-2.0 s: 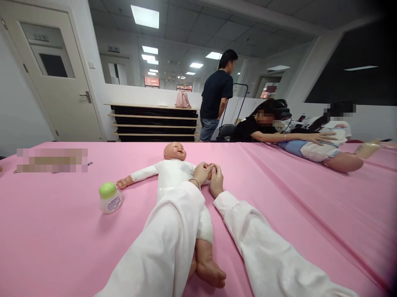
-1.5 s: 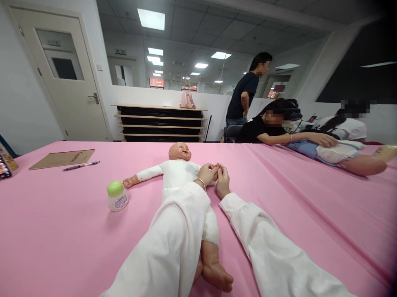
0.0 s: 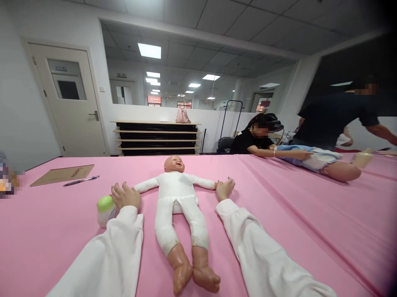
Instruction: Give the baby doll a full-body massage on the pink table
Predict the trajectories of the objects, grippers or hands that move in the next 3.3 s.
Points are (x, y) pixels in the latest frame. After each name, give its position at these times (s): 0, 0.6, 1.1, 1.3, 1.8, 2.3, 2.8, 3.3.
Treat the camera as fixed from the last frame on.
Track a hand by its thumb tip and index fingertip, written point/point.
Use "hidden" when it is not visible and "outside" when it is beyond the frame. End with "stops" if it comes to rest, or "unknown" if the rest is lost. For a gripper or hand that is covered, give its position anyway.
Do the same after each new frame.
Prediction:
baby doll with white cloth body: (176, 193) (173, 185) (176, 191) (175, 190) (177, 193) stops
left hand: (134, 189)/(128, 181) (134, 186)/(126, 179) (137, 185)/(133, 184) stops
right hand: (220, 182)/(225, 176) (140, 175)/(136, 170) (135, 182)/(131, 181) (135, 183)/(134, 182) (135, 185)/(130, 182) (136, 183)/(132, 182) (136, 182)/(133, 181) (135, 188)/(131, 184)

